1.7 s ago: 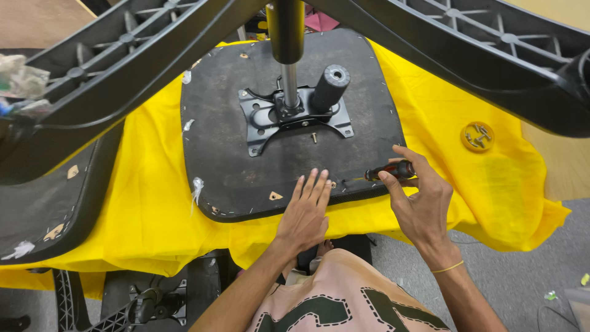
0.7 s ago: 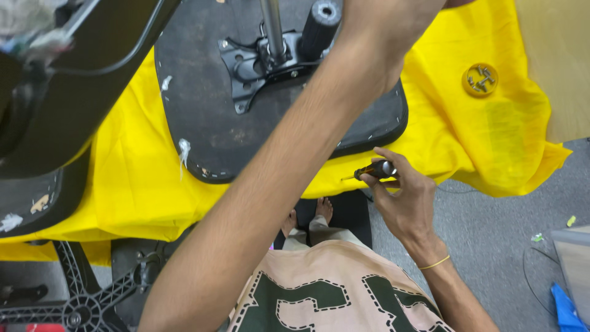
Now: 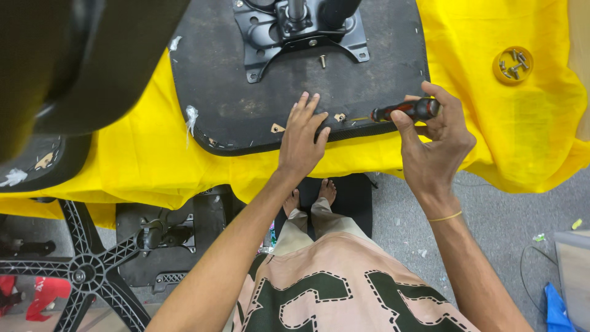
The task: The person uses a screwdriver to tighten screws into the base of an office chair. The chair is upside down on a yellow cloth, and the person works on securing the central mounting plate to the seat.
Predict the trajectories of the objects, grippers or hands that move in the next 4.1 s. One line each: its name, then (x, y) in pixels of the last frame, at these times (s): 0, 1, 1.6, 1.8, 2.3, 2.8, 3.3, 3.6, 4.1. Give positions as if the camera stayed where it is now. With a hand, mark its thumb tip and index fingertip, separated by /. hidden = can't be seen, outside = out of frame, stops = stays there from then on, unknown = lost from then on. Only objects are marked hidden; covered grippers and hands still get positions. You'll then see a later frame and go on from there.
black and red screwdriver: (404, 112) (568, 66) (585, 55) (587, 53) (436, 102) (399, 113) (400, 112) (406, 106) (393, 107)
small silver screw: hidden hidden hidden (516, 59) (358, 113) (335, 120) (332, 120) (337, 116) (339, 115)
left hand: (327, 130)/(324, 114) (320, 145)/(342, 116) (319, 149)/(343, 115) (323, 149)/(342, 115) (335, 129)/(326, 109) (341, 126)/(334, 109) (339, 121)/(335, 115) stops
right hand: (395, 113)/(424, 88) (575, 60)/(567, 61) (587, 51)/(578, 53) (585, 58)/(589, 54) (443, 100)/(481, 77) (398, 109)/(427, 94) (398, 110)/(427, 91) (404, 107)/(435, 84) (381, 109)/(408, 76)

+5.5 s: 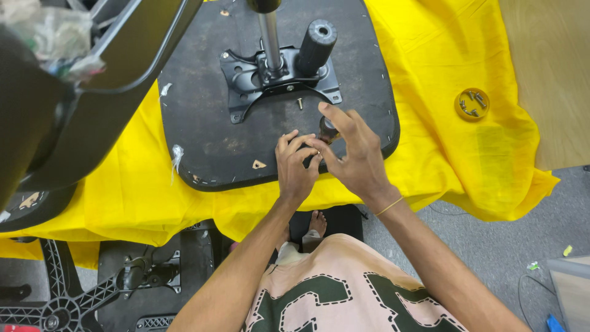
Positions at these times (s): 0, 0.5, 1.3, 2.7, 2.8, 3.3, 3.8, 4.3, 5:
right hand: (314, 141)/(324, 104) (317, 136)/(328, 96) (322, 140)/(328, 105) (327, 145)/(327, 108) (323, 147)/(323, 109) (320, 144)/(325, 105) (318, 146)/(324, 104) (319, 148)/(324, 107) (312, 150)/(319, 116)

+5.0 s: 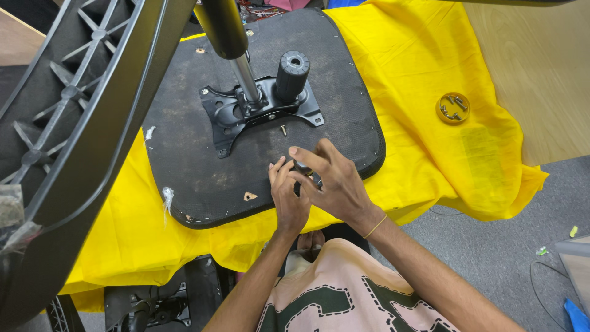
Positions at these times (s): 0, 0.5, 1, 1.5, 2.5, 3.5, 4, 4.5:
right hand: (296, 176)/(295, 145) (302, 174)/(299, 142) (299, 175)/(297, 139) (298, 178)/(296, 143) (304, 177)/(307, 146) (304, 176)/(307, 147) (303, 178)/(303, 147) (300, 175)/(298, 146)

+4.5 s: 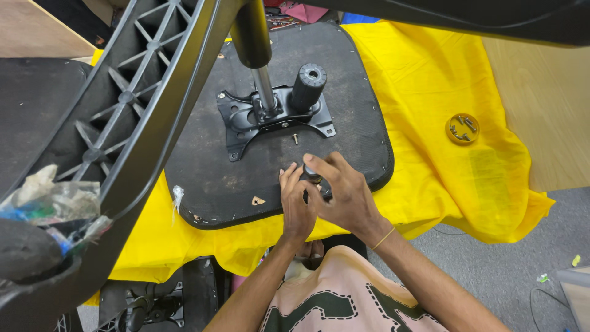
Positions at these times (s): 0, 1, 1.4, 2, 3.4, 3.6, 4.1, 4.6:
black and red screwdriver: (313, 173) (325, 163) (329, 166) (327, 166) (317, 174) (322, 171) stops
right hand: (311, 186)/(314, 159) (320, 181)/(329, 149) (323, 180)/(333, 147) (326, 180)/(327, 151) (317, 186)/(316, 155) (317, 182)/(325, 152) (320, 182)/(328, 149) (317, 186)/(324, 155)

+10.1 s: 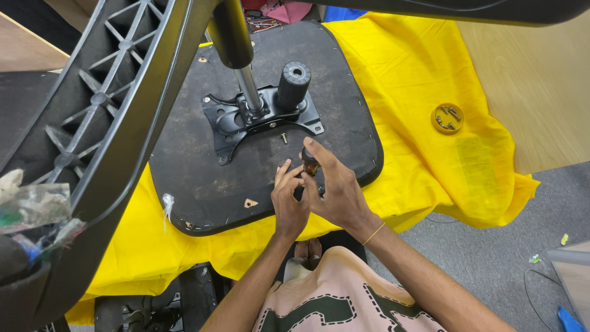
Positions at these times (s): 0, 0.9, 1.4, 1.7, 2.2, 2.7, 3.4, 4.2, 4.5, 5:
right hand: (305, 179)/(309, 145) (298, 180)/(305, 150) (299, 180)/(304, 151) (298, 181)/(300, 151) (301, 178)/(307, 144) (302, 183)/(305, 150) (299, 178)/(296, 142) (302, 178)/(310, 141) (302, 179)/(304, 140) (301, 180)/(303, 143)

